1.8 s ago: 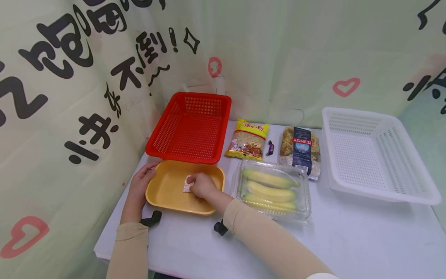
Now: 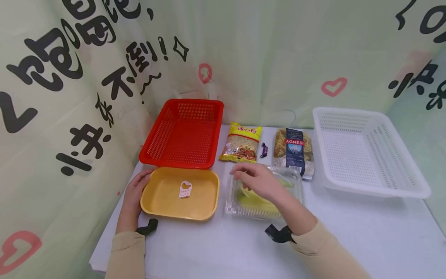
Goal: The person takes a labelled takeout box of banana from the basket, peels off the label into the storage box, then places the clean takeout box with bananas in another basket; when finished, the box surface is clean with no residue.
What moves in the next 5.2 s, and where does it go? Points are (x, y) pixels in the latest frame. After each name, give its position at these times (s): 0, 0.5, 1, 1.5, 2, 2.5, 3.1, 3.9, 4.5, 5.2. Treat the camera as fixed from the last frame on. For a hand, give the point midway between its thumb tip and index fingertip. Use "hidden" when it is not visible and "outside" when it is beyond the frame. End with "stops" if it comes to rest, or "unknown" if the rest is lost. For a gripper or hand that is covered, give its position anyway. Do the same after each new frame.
clear plastic takeout box of bananas: (264, 193) (264, 193) (264, 193) (264, 193) (268, 194) (269, 193) (268, 192) (268, 184) (265, 182) (264, 185)
left hand: (158, 171) (148, 170) (218, 171) (240, 171) unknown
right hand: (238, 173) (303, 170) (307, 174) (305, 174) (303, 178) (301, 181) (299, 179) (304, 170) (300, 167) (297, 165)

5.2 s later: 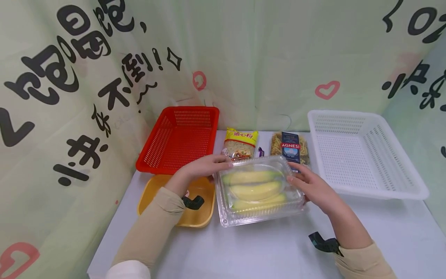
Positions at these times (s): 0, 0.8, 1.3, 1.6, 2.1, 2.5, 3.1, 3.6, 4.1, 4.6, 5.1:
clear plastic takeout box of bananas: (259, 190) (246, 174) (241, 160) (237, 154) (230, 148) (221, 142) (207, 136) (193, 130) (185, 131) (182, 135) (182, 138)
left hand: (239, 166) (224, 158) (217, 153) (215, 153) (210, 148) (202, 143) (190, 136) (177, 131) (170, 132) (168, 135) (168, 137)
right hand: (291, 169) (291, 159) (282, 153) (269, 149) (260, 141) (249, 135) (233, 131) (217, 130) (206, 132) (202, 137) (194, 139)

